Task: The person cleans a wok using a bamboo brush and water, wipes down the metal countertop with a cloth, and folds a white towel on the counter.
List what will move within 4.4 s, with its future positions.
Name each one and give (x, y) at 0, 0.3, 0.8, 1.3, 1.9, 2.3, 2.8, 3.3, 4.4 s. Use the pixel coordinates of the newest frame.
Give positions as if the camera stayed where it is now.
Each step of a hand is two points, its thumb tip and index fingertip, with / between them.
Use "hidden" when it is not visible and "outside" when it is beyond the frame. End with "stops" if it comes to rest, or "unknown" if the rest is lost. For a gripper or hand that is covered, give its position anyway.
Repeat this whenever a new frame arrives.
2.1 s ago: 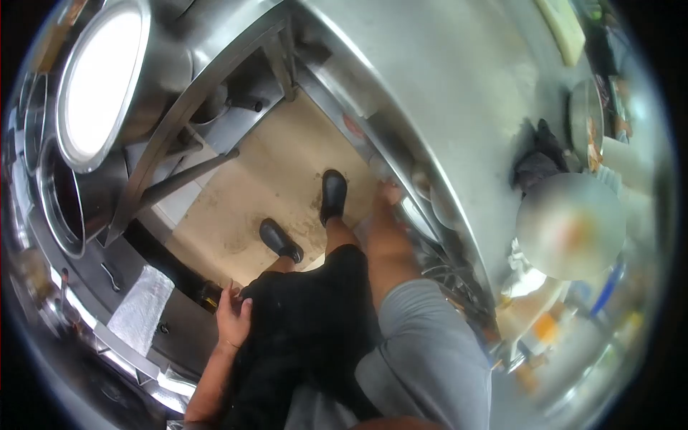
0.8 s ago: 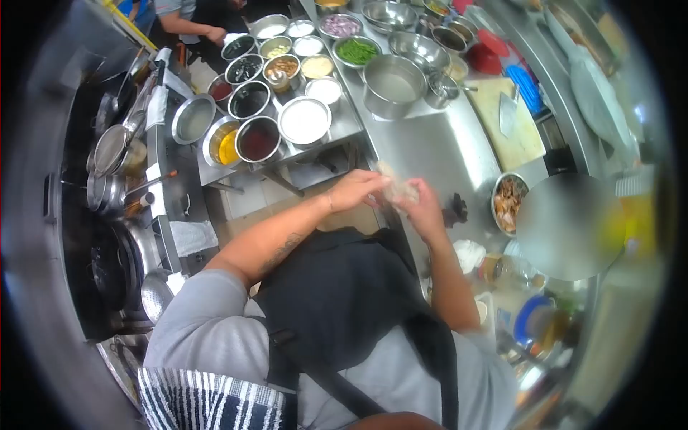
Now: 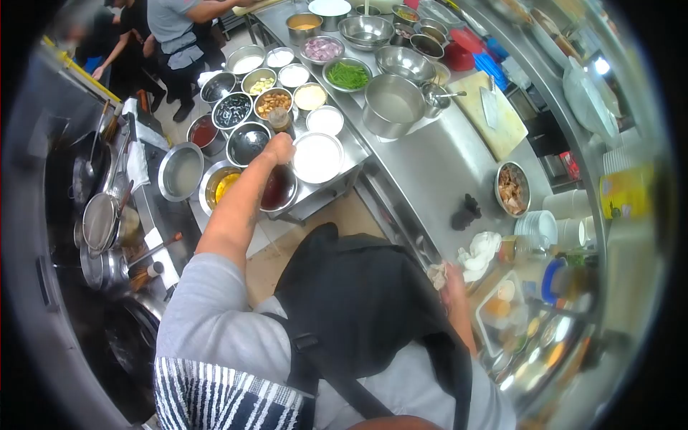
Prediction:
beige cloth: (437, 275) (432, 299) (424, 328) (441, 317) (466, 298) hidden hidden hidden (416, 220)
steel pot with white contents: (317, 158) (317, 158) (339, 151) (428, 159) (453, 169) stops
left hand: (292, 148)/(288, 150) (293, 148)/(290, 147) (312, 137)/(309, 135) (408, 143)/(402, 142) (435, 161)/(430, 162) (307, 109)/(302, 125) (290, 90)/(297, 96) (299, 105)/(309, 113) (323, 192)/(323, 183)
right hand: (446, 261)/(441, 263) (438, 287)/(433, 288) (426, 322)/(423, 322) (440, 303)/(436, 303) (472, 288)/(470, 289) (462, 288)/(461, 289) (452, 299)/(449, 304) (449, 298)/(446, 302) (429, 223)/(430, 222)

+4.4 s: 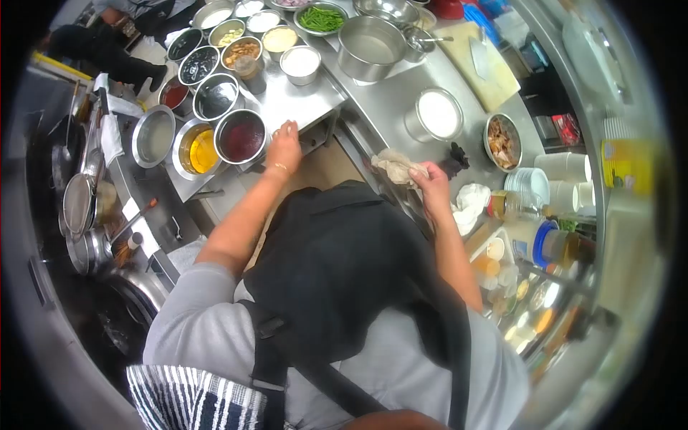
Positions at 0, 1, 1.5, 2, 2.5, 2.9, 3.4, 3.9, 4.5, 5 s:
beige cloth: (396, 167) (399, 183) (365, 134) (357, 146) (340, 134) (355, 134) (320, 116) outside outside (300, 12)
left hand: (294, 139)/(294, 129) (392, 167)/(397, 140) (350, 158)/(342, 133) (335, 149)/(332, 142) (303, 98)/(299, 107) (308, 121)/(326, 124) (260, 116)/(267, 115) outside outside (203, 27)/(202, 29)
right hand: (410, 170)/(412, 169) (404, 176)/(403, 170) (382, 132)/(381, 121) (362, 150)/(363, 144) (393, 121)/(382, 114) (406, 113)/(392, 109) (385, 88)/(381, 93) outside outside outside

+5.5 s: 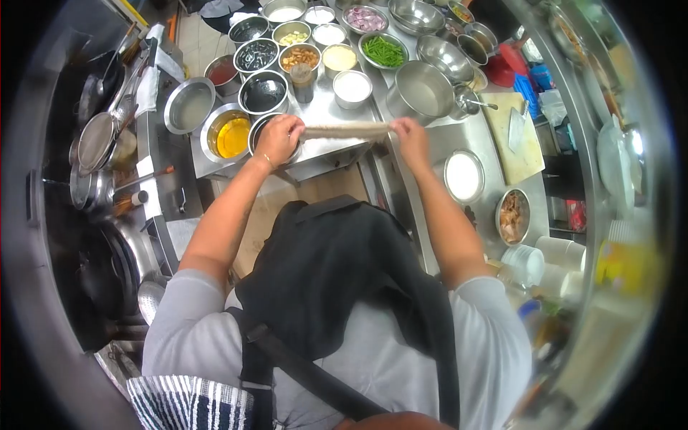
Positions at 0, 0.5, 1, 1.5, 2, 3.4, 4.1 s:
beige cloth: (346, 130) (345, 143) (345, 144) (343, 148) (357, 141) hidden (344, 144)
steel pot with white contents: (462, 176) (462, 176) (462, 176) (462, 176) (462, 176) (372, 133) (329, 114)
left hand: (301, 129)/(299, 127) (305, 142)/(301, 143) (309, 158)/(305, 159) (309, 170)/(305, 170) (360, 150)/(353, 137) (342, 122)/(346, 119) (303, 105)/(307, 104)
right hand: (391, 127)/(393, 126) (385, 133)/(386, 132) (386, 138)/(387, 136) (385, 147)/(386, 146) (406, 168)/(410, 154) (402, 139)/(398, 130) (353, 121)/(354, 112)

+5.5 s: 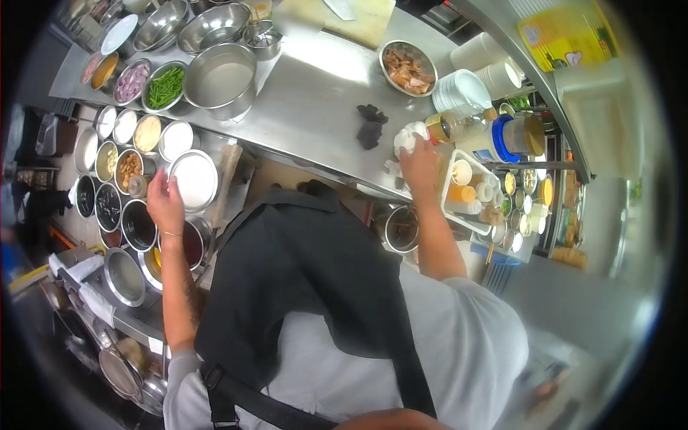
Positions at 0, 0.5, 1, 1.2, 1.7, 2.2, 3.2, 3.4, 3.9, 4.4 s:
white towel: (410, 140) (440, 150) (469, 164) (474, 167) (428, 128) (406, 152) (406, 152) (413, 145) (433, 143) (357, 76)
yellow-handled tongs: hidden (423, 161) (413, 172) (421, 185) (385, 158) (278, 186) (201, 217) (203, 216) stops
yellow-handled tongs: hidden (435, 170) (435, 170) (435, 170) (405, 132) hidden hidden hidden hidden hidden
dark rag: (371, 126) (371, 126) (371, 126) (371, 126) (371, 126) (371, 126) (371, 126) (371, 126) (374, 117) (287, 158)
left hand: (171, 178)/(161, 168) (360, 148)/(369, 136) (408, 160)/(406, 158) (413, 172)/(410, 171) (372, 142)/(379, 143) (157, 188)/(141, 174) (166, 228)/(158, 214) (261, 184)/(261, 162) (384, 140)/(379, 114) (296, 171)/(286, 134)
right hand: (404, 151)/(415, 134) (464, 147)/(457, 141) (493, 158)/(489, 148) (505, 163)/(499, 157) (440, 129)/(451, 114) (305, 187)/(291, 177) (315, 171)/(328, 156) (414, 151)/(433, 137) (427, 157)/(437, 145) (329, 87)/(347, 70)

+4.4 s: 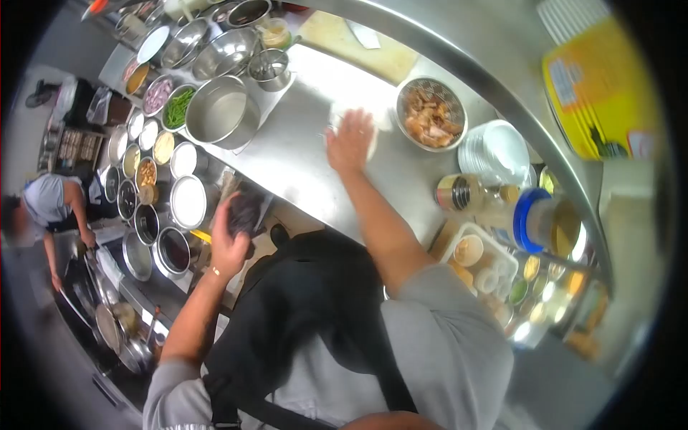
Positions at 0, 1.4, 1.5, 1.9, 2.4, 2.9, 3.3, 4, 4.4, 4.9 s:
white towel: (350, 124) (314, 189) (375, 206) (431, 174) (356, 222) (341, 159) (412, 206) (321, 179) (314, 178) (409, 212)
dark rag: (245, 213) (227, 292) (222, 296) (215, 313) (212, 305) (224, 304) (213, 310) (219, 317) (224, 308) (221, 308)
left hand: (241, 232)/(239, 193) (224, 308)/(219, 280) (219, 311)/(215, 284) (213, 329)/(206, 303) (208, 323)/(203, 297) (220, 324)/(217, 294) (210, 327)/(205, 301) (216, 330)/(212, 309) (218, 324)/(212, 301) (215, 324)/(211, 300)
right hand: (329, 130)/(352, 111) (318, 213)/(315, 192) (381, 219)/(378, 206) (435, 173)/(443, 166) (387, 214)/(381, 202) (322, 168)/(334, 148) (392, 211)/(402, 195) (311, 182)/(313, 173) (312, 177)/(311, 167) (400, 216)/(418, 204)

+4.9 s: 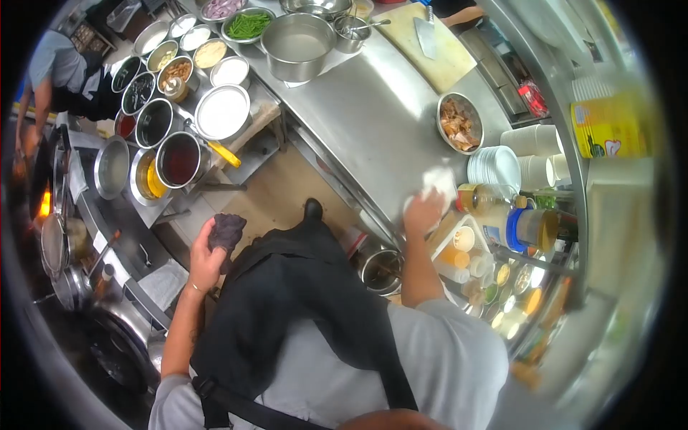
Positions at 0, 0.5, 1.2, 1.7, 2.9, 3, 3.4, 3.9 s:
white towel: (435, 187) (347, 106) (375, 83) (291, 103) (332, 177) (319, 165) (279, 157) (358, 235)
dark rag: (227, 233) (232, 225) (230, 239) (236, 256) (240, 292) (241, 292) (241, 294) (238, 303)
left hand: (223, 247)/(227, 217) (225, 239)/(225, 211) (230, 253)/(220, 231) (237, 274)/(227, 248) (242, 300)/(239, 284) (243, 301)/(240, 285) (243, 303)/(239, 288) (239, 309)/(236, 295)
right hand: (419, 193)/(436, 187) (349, 125)/(349, 107) (372, 94)/(374, 79) (289, 119)/(280, 110) (332, 167)/(339, 168) (325, 164)/(331, 163) (286, 156)/(280, 150) (359, 229)/(364, 227)

